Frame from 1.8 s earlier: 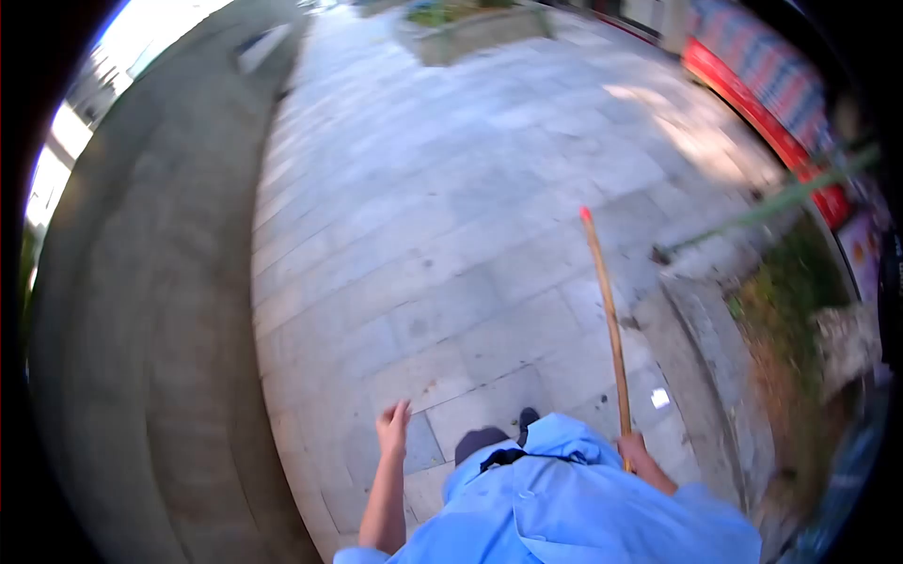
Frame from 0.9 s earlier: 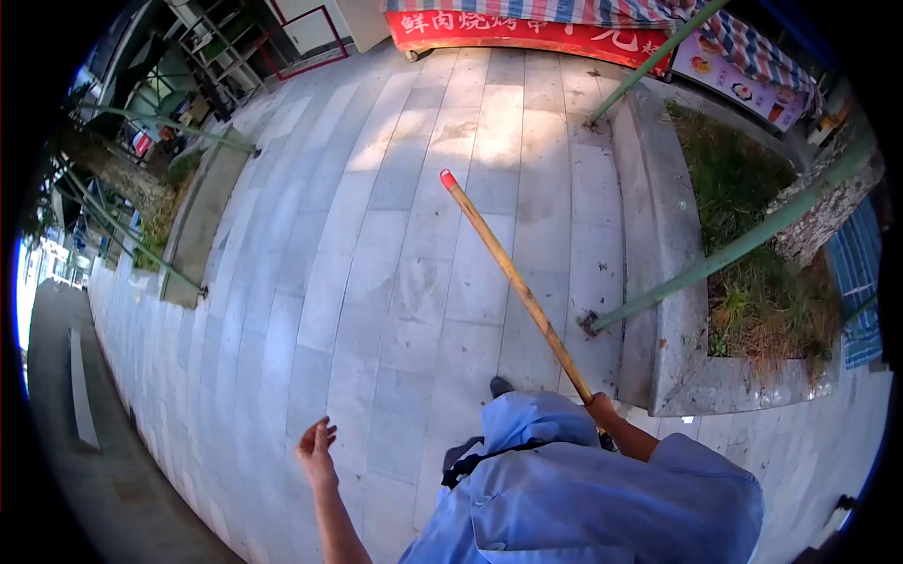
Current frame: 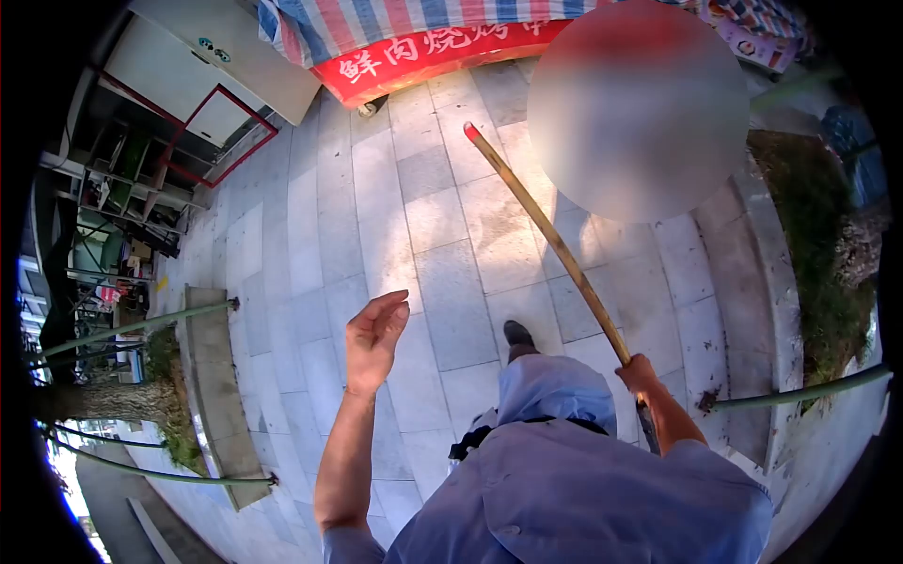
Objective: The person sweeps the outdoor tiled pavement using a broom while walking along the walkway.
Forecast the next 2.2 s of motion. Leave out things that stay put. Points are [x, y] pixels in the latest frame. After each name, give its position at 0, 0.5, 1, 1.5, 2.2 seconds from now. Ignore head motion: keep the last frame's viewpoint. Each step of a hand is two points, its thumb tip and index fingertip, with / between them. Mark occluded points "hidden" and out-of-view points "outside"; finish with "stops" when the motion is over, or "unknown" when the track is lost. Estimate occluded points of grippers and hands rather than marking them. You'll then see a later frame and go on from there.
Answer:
straw broom with wooden handle: [621, 350] [401, 215] [238, 173] [257, 151] [313, 104]
left hand: [404, 310]/[404, 297] [253, 153]/[259, 156] [98, 245]/[102, 243] [167, 159]/[171, 162] [215, 119]/[217, 121]
right hand: [618, 370]/[627, 372] [413, 224]/[426, 225] [251, 169]/[254, 168] [293, 177]/[296, 174] [344, 128]/[346, 125]

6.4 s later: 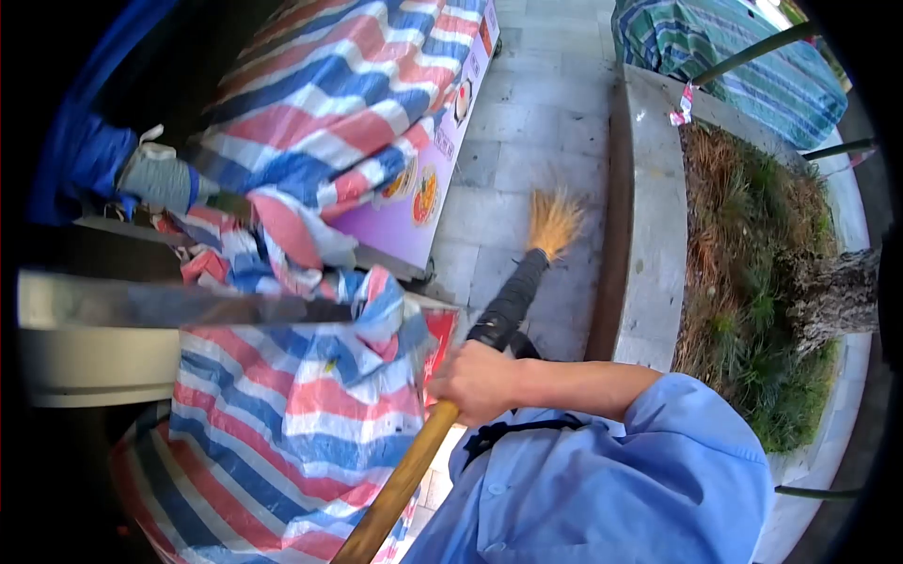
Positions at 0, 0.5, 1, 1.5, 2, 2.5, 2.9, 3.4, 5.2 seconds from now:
straw broom with wooden handle: [442, 419] [503, 119] outside [577, 50] [541, 21] [541, 26] [425, 151] [628, 192] outside
left hand: outside [329, 81]/[327, 81] unknown
right hand: [449, 412]/[452, 398] [492, 168]/[489, 164] [520, 42]/[516, 36] [571, 73]/[572, 68] [497, 94]/[501, 92] [505, 82]/[504, 78] [401, 191]/[425, 174] [538, 153]/[542, 143] outside

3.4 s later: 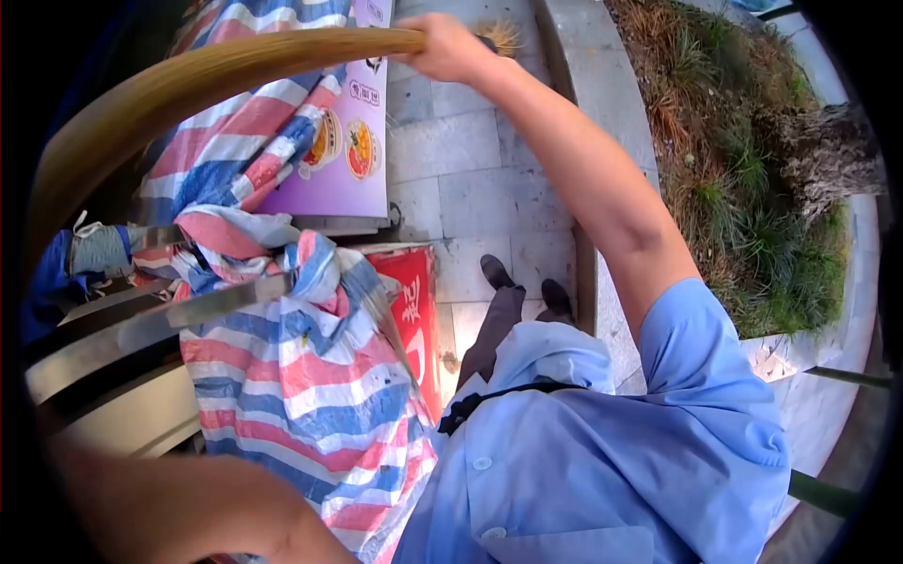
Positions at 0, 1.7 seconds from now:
straw broom with wooden handle: [395, 41] outside
right hand: [389, 61]/[394, 50] [442, 556]/[438, 553]

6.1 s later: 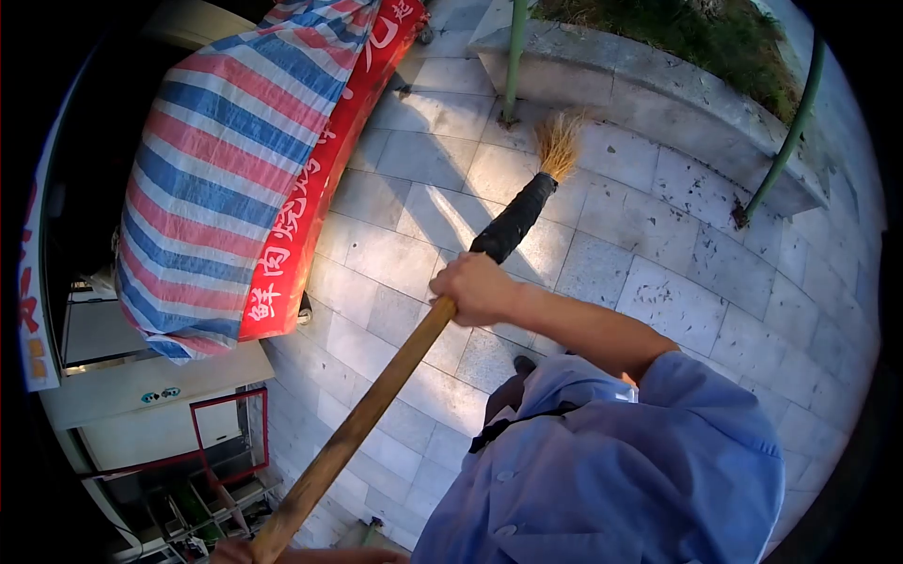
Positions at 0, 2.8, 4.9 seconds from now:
straw broom with wooden handle: [437, 319] [270, 217] [666, 192]
left hand: outside [145, 274]/[151, 278] outside
right hand: [450, 309]/[452, 304] [304, 219]/[308, 213] [639, 207]/[647, 209]

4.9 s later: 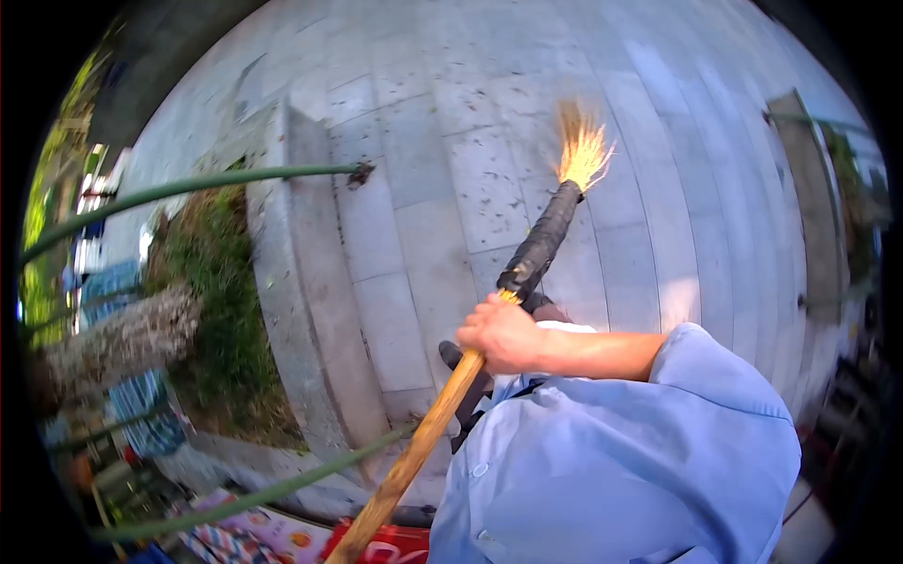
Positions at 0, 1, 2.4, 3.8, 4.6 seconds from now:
straw broom with wooden handle: [470, 365] [442, 407] [448, 438] [710, 294] [765, 359]
left hand: outside [245, 547]/[236, 538] [212, 401]/[213, 382] [533, 186]/[557, 217] [811, 328]/[808, 321]
right hand: [480, 353]/[478, 346] [430, 371]/[439, 374] [466, 401]/[477, 400] [672, 296]/[675, 291] [727, 382]/[727, 386]

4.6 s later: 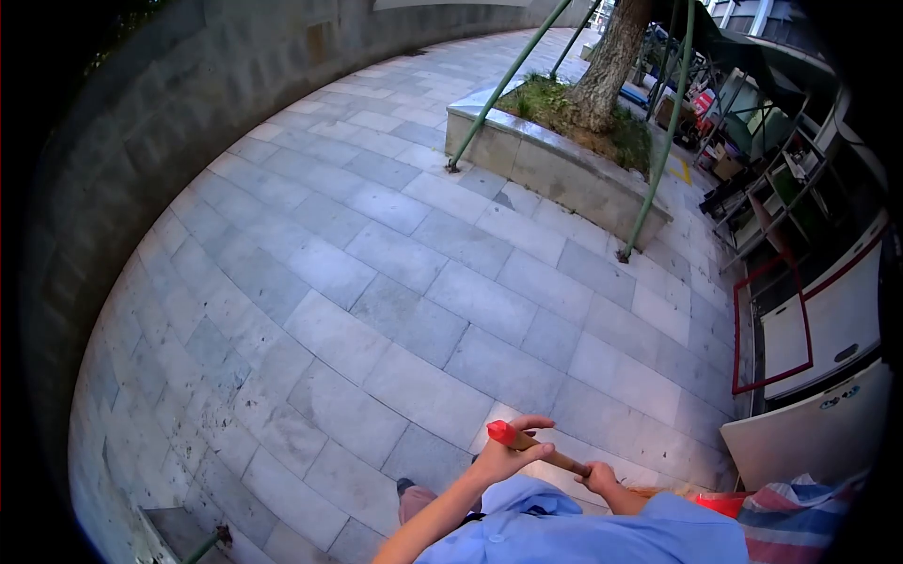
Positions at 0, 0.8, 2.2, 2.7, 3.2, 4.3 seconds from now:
straw broom with wooden handle: [567, 462] [495, 398] [469, 345] [465, 343] [467, 346] [456, 271]
left hand: [550, 447]/[550, 427] [429, 363]/[439, 328] [408, 24]/[410, 1] [407, 27]/[410, 4] [409, 81]/[424, 50] [395, 190]/[415, 184]
right hand: [574, 480]/[582, 477] [512, 424]/[519, 423] [466, 347]/[475, 343] [465, 347]/[471, 344] [466, 349]/[472, 347] [478, 327]/[484, 330]

